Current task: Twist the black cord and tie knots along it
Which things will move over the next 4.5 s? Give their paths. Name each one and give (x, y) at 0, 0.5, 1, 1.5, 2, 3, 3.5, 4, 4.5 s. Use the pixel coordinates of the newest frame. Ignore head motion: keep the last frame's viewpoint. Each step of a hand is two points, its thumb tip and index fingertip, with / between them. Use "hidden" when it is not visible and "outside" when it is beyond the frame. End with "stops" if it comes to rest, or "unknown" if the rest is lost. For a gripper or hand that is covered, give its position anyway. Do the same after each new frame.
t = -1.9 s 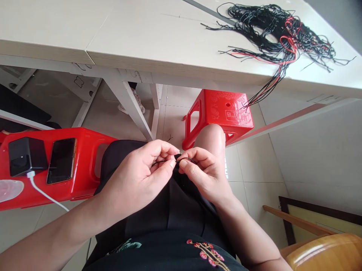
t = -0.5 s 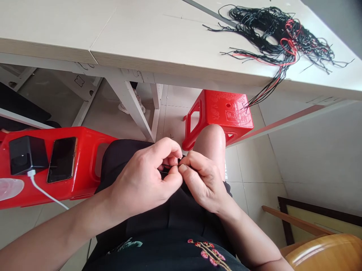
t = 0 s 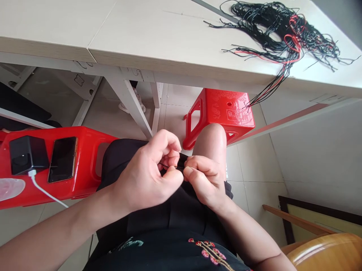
black twisted cord: (180, 169) (183, 159) (182, 162) (183, 161) (184, 172) (181, 164) (189, 166) (185, 157) (184, 155)
left hand: (174, 170)/(177, 156) (179, 164)/(176, 151) (181, 163)/(176, 153) (183, 164)/(180, 161) (181, 174)/(180, 156) (184, 168)/(185, 159) (189, 175)/(188, 163) (183, 160)/(179, 155) (185, 159)/(180, 153)
right hand: (186, 166)/(192, 183) (187, 159)/(187, 164) (184, 165)/(186, 171) (183, 163)/(187, 169) (185, 171)/(191, 175) (187, 159)/(189, 165) (197, 161)/(199, 170) (188, 159)/(188, 159) (184, 160)/(188, 165)

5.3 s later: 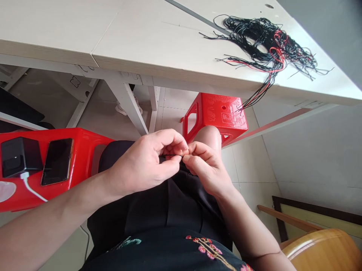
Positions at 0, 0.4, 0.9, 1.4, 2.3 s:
black twisted cord: (180, 156) (181, 157) (179, 138) (171, 127) (176, 132)
left hand: (179, 161)/(185, 157) (180, 159)/(186, 153) (164, 141)/(162, 134) (130, 129)/(126, 119) (127, 129)/(120, 116)
right hand: (182, 156)/(185, 161) (184, 156)/(187, 161) (196, 145)/(198, 150) (210, 137)/(217, 147) (218, 139)/(228, 150)

